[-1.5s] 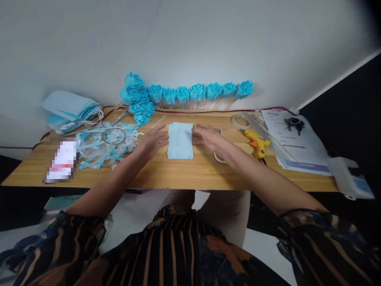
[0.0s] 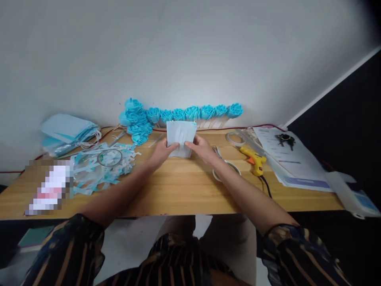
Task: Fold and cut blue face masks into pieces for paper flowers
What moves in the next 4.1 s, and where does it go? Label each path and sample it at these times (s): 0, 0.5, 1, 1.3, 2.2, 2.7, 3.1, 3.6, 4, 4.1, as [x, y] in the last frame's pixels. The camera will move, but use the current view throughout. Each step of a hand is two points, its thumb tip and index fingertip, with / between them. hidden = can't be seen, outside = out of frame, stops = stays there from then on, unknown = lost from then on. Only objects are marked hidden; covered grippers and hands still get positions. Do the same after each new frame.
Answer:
left hand: [181, 145]/[176, 141] [176, 144]/[173, 139] [178, 146]/[175, 144] [177, 148]/[175, 144] [180, 147]/[180, 152] [179, 149]/[176, 151] [178, 146]/[176, 144] [177, 145]/[175, 147] stops
right hand: [183, 144]/[182, 137] [184, 148]/[183, 141] [184, 149]/[184, 149] [183, 150]/[183, 149] [186, 145]/[189, 148] [184, 149]/[183, 145] [184, 149]/[182, 146] stops

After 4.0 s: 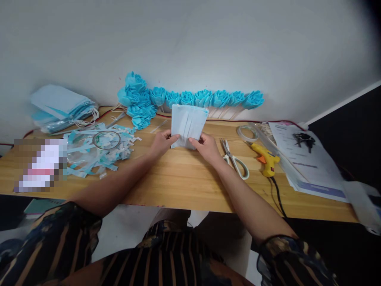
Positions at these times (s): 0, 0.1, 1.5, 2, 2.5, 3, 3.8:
left hand: [180, 136]/[179, 137] [180, 136]/[178, 138] [182, 136]/[179, 132] [181, 135]/[179, 133] [181, 136]/[178, 136] [163, 118]/[170, 122] [181, 129]/[184, 129]
right hand: [190, 139]/[188, 138] [190, 139]/[188, 138] [190, 137]/[188, 132] [190, 138]/[188, 137] [186, 141]/[186, 140] [200, 134]/[195, 131] [192, 134]/[191, 129]

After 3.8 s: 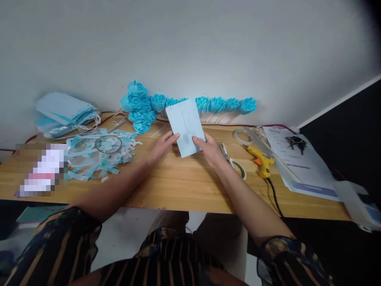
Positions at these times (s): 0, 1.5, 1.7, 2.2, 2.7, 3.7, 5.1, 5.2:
stack of light blue face masks: [186, 127] [179, 132] [188, 130] [186, 131] [185, 130] [191, 133] [188, 133] [188, 133]
left hand: [181, 133]/[183, 134] [165, 123]/[180, 134] [182, 136]/[177, 135] [182, 140]/[178, 138] [180, 139]/[176, 139] [185, 144]/[182, 142] [183, 139]/[177, 140] [183, 140]/[178, 140]
right hand: [191, 137]/[190, 133] [181, 140]/[182, 142] [191, 140]/[189, 141] [188, 144]/[185, 140] [190, 143]/[187, 142] [190, 140]/[189, 140] [188, 143]/[193, 150] [188, 142]/[192, 149]

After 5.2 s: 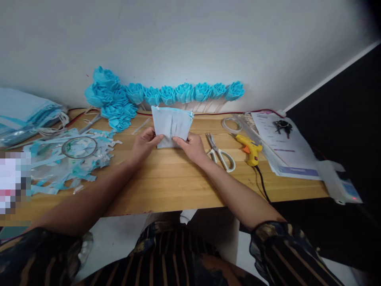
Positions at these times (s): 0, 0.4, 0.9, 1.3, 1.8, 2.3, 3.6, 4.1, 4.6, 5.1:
stack of light blue face masks: [171, 126] [172, 125] [175, 125] [171, 127] [172, 127] [173, 129] [177, 127] [180, 130] [167, 122] [167, 126]
left hand: [166, 135]/[162, 135] [169, 137]/[166, 136] [168, 137]/[165, 136] [166, 137]/[165, 134] [166, 136]/[164, 132] [167, 135]/[166, 135] [173, 145]/[170, 143] [172, 147]/[169, 145] [169, 139]/[165, 137] [168, 139]/[165, 137]
right hand: [172, 137]/[178, 144] [172, 137]/[179, 144] [175, 134]/[181, 143] [175, 136]/[177, 141] [173, 137]/[175, 140] [174, 137]/[182, 144] [173, 136]/[174, 138] [176, 131]/[177, 135] [174, 136]/[174, 138] [174, 139]/[172, 139]

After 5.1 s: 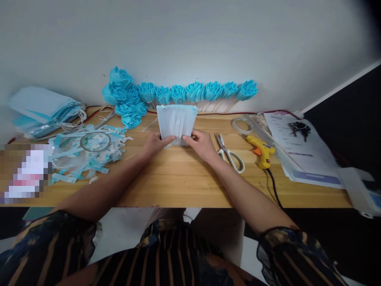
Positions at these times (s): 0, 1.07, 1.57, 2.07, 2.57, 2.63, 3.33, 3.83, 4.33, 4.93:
stack of light blue face masks: [177, 124] [176, 125] [177, 125] [176, 124] [178, 124] [178, 124] [174, 125] [184, 121] [181, 123] [181, 124]

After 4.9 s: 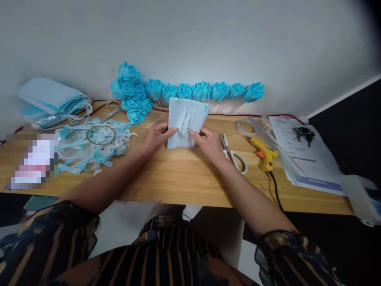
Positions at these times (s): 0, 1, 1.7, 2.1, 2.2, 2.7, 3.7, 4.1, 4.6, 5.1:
left hand: [178, 129]/[175, 132] [179, 129]/[174, 132] [181, 129]/[175, 133] [174, 122]/[169, 133] [175, 122]/[170, 133] [179, 128]/[177, 128] [180, 129]/[178, 127] [178, 128]/[178, 127] [178, 126]/[178, 120] [177, 129]/[176, 126]
right hand: [190, 132]/[193, 138] [190, 132]/[190, 131] [194, 128]/[196, 126] [194, 128]/[196, 128] [194, 128]/[196, 128] [193, 129]/[193, 125] [190, 130]/[191, 133] [189, 132]/[189, 131] [192, 130]/[191, 128] [190, 132]/[191, 133]

